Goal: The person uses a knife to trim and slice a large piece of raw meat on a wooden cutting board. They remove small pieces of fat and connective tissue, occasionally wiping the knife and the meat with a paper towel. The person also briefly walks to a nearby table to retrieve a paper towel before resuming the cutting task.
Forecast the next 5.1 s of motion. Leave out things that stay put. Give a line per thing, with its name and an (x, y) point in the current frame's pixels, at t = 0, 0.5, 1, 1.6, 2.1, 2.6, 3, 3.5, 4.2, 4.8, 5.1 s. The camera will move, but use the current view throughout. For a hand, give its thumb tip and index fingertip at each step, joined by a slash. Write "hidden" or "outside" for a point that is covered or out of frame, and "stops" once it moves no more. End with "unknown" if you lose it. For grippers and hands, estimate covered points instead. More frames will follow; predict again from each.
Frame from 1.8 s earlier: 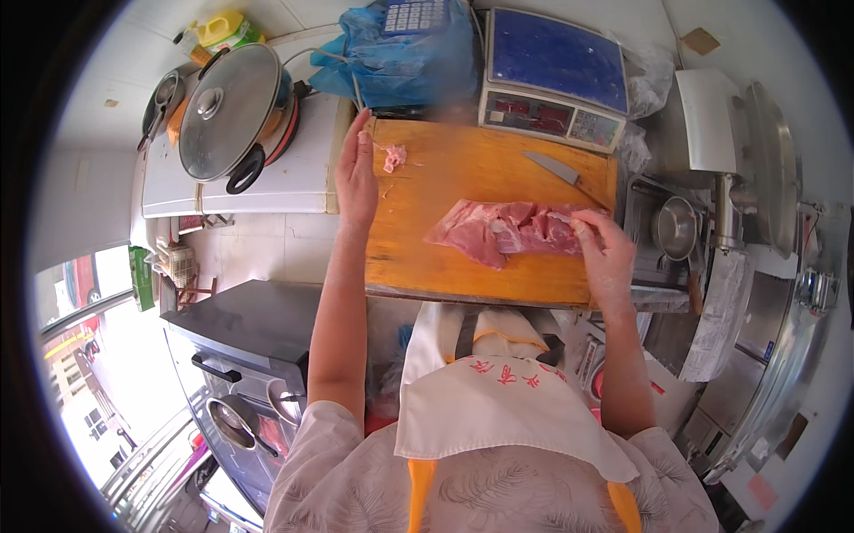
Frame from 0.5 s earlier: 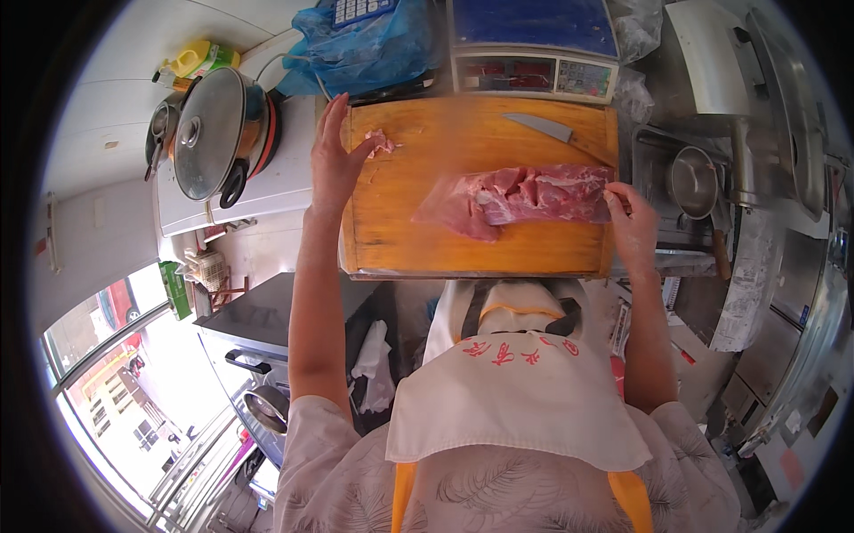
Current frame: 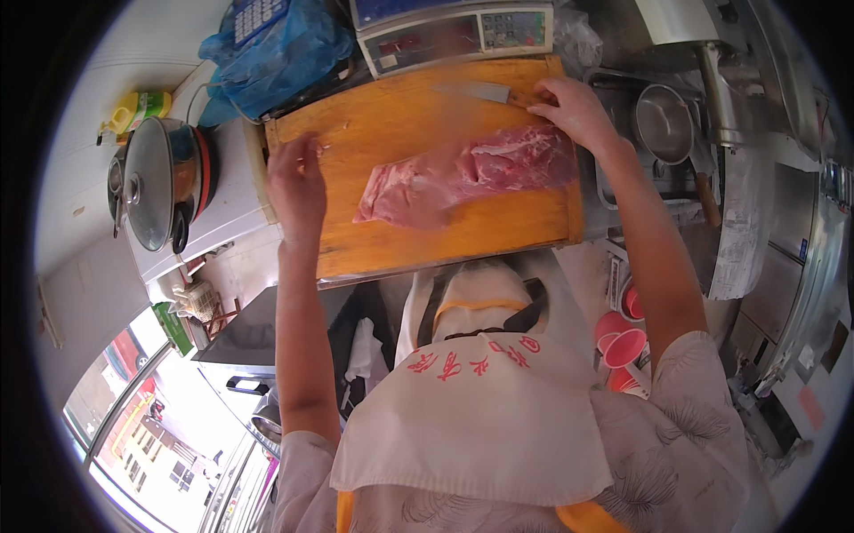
wooden-handled knife: (499, 93) (579, 120) (573, 194) (524, 228) (507, 213) (500, 208) (523, 228) (568, 212) (523, 215) (519, 219) (522, 203)
large slab of raw meat: (464, 173) (480, 170) (491, 168) (496, 165) (500, 163) (502, 161) (508, 160) (520, 156) (510, 158) (497, 159) (493, 161)
left hand: (317, 146)/(318, 132) (497, 180)/(504, 170) (503, 172)/(506, 167) (495, 172)/(498, 167) (484, 173)/(485, 167) (468, 178)/(465, 178) (460, 168)/(457, 164) (518, 161)/(517, 152) (519, 163)/(509, 154) (498, 159)/(496, 148) (496, 160)/(495, 149)
right hand: (541, 107)/(545, 94) (604, 144)/(588, 144) (590, 225)/(567, 228) (544, 253)/(537, 263) (528, 242)/(525, 250) (524, 236)/(523, 242) (553, 259)/(542, 260) (585, 244)/(567, 248) (548, 239)/(542, 253) (547, 244)/(541, 254) (548, 233)/(542, 241)

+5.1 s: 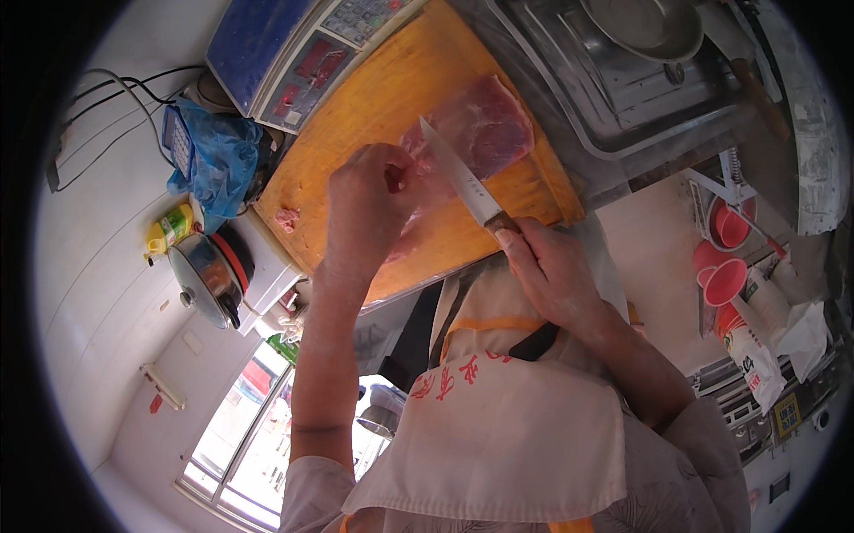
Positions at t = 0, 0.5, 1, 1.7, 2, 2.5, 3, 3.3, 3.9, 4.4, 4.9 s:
wooden-handled knife: (478, 200) (455, 201) (525, 203) (355, 112) (355, 140) (355, 140) (355, 140) hidden hidden hidden hidden
large slab of raw meat: (440, 156) (440, 155) (420, 168) stops
clump of fat trimmings: (287, 219) (287, 219) (287, 219) (287, 219) (287, 219) (287, 219) (287, 219) (294, 200) (290, 289) (297, 371) (518, 484)
small sliver of meat tissue: hidden hidden hidden (376, 334) (408, 365) (355, 390) (346, 341) hidden hidden hidden hidden
left hand: (408, 176)/(402, 165) (396, 174)/(389, 161) (378, 228)/(389, 222) (362, 335)/(371, 330) (396, 365)/(402, 360) (342, 387)/(343, 380) (345, 342)/(352, 329) (380, 352)/(380, 339) (431, 361)/(430, 351) (469, 389)/(466, 381) (569, 421)/(557, 414)
right hand: (505, 236)/(511, 242) (485, 242)/(494, 241) (555, 238)/(539, 249) (367, 108)/(365, 93) (368, 116)/(366, 107) (358, 393)/(331, 376) (337, 337)/(332, 331) (291, 207)/(281, 192) (309, 184)/(306, 184) (287, 375)/(289, 371) (511, 490)/(512, 486)

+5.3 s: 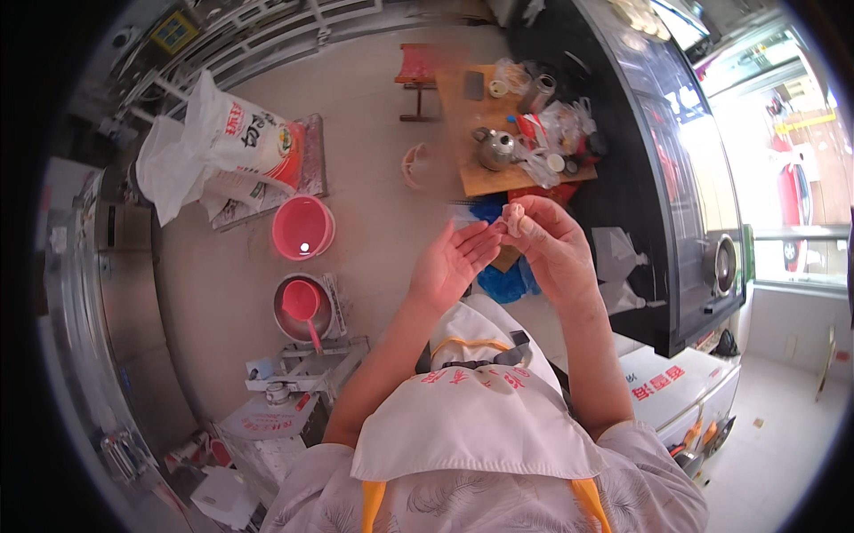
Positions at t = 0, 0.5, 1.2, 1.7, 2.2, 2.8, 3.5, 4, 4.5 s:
clump of fat trimmings: (514, 217) (426, 123) hidden hidden hidden hidden hidden hidden hidden
left hand: (449, 223)/(482, 228) (346, 329)/(356, 327) (335, 341)/(340, 338) (316, 315)/(323, 311) (301, 264)/(309, 263) (276, 232)/(283, 237) (319, 166)/(325, 174) (389, 124)/(393, 125) (438, 98)/(445, 111)
right hand: (527, 219)/(516, 204) (428, 121)/(428, 114) (422, 94)/(424, 90) (430, 35)/(431, 52) (434, 33)/(432, 37) (415, 54)/(410, 62) (413, 159)/(413, 166) (491, 253)/(488, 251) (474, 353)/(461, 353)

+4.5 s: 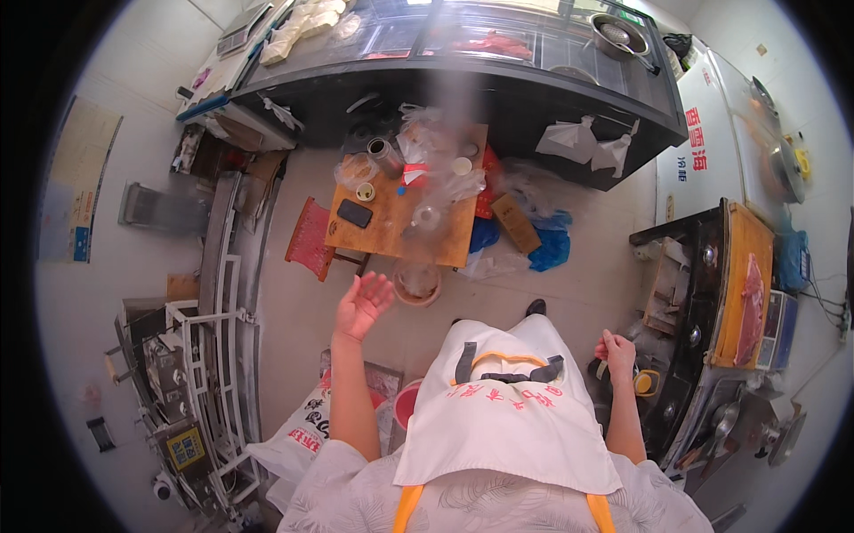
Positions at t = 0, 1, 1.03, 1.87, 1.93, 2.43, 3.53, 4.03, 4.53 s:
white paper towel: hidden (422, 176) (422, 174) (410, 155) (422, 152) (533, 138) (647, 173) (685, 203) (640, 200)
left hand: (365, 279)/(380, 275) (420, 180)/(412, 181) (422, 180)/(413, 175) (391, 152)/(398, 152) (395, 147)/(404, 147) (529, 137)/(547, 142) (638, 192)/(650, 201) (676, 225)/(677, 220) (629, 225)/(635, 184)
right hand: (605, 331)/(600, 340) (607, 308)/(601, 317) (606, 308)/(599, 318) (546, 245)/(544, 251) (534, 221)/(533, 221) (544, 126)/(535, 123) (648, 198)/(655, 185) (685, 198)/(671, 197) (645, 195)/(630, 188)

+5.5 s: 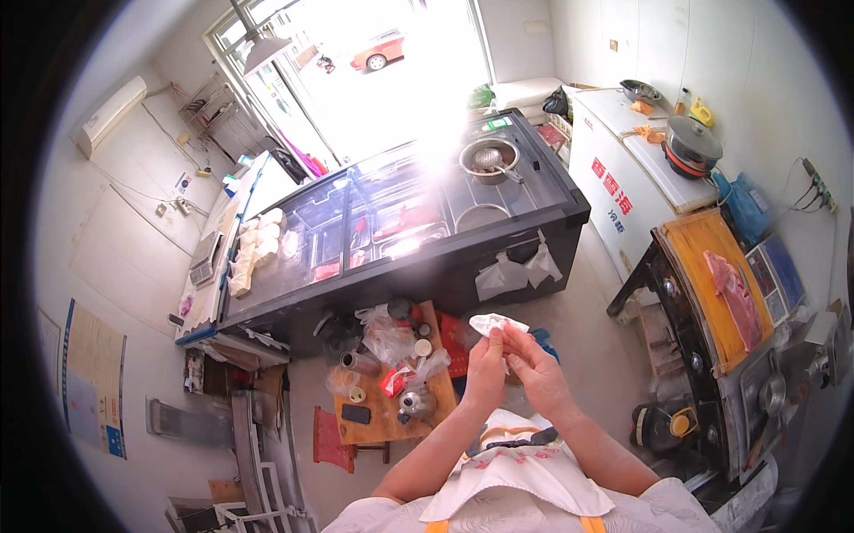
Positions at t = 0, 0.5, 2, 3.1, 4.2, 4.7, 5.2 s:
white paper towel: (496, 324) (520, 343) (394, 355) hidden hidden hidden hidden
left hand: (495, 329)/(516, 330) (496, 336)/(540, 341) (370, 350)/(370, 348) (526, 369)/(524, 372) (719, 286)/(712, 289) (717, 281)/(714, 291) (726, 268)/(725, 266)
right hand: (512, 355)/(505, 328) (542, 339)/(536, 339) (508, 384)/(509, 381) (637, 426)/(627, 441) (718, 363)/(708, 374) (728, 347)/(720, 358) (758, 327)/(751, 334)

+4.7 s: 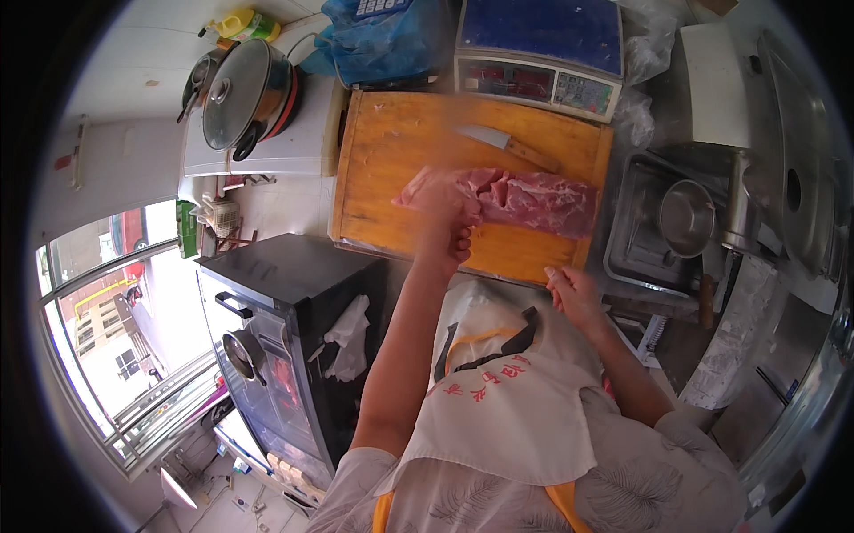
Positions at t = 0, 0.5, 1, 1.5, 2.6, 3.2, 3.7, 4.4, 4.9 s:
large slab of raw meat: (500, 199) (509, 198) (488, 194) (484, 197) (481, 214) stops
white paper towel: hidden hidden hidden hidden (359, 445) (359, 445) (359, 447) (360, 451) (356, 466)
left hand: (453, 198)/(463, 218) (440, 188)/(438, 182) (450, 172)/(449, 163) (456, 177)/(459, 168) (447, 415)/(449, 411) (472, 421)/(476, 419) (502, 426)/(507, 422) (374, 447)/(370, 443) (366, 462)/(364, 463)
right hand: (551, 268)/(552, 289) (574, 225)/(571, 237) (489, 190)/(490, 182) (481, 184)/(485, 181) (450, 341)/(449, 335) (450, 395)/(452, 390) (455, 382)/(457, 377) (452, 403)/(456, 400) (438, 420)/(439, 414)

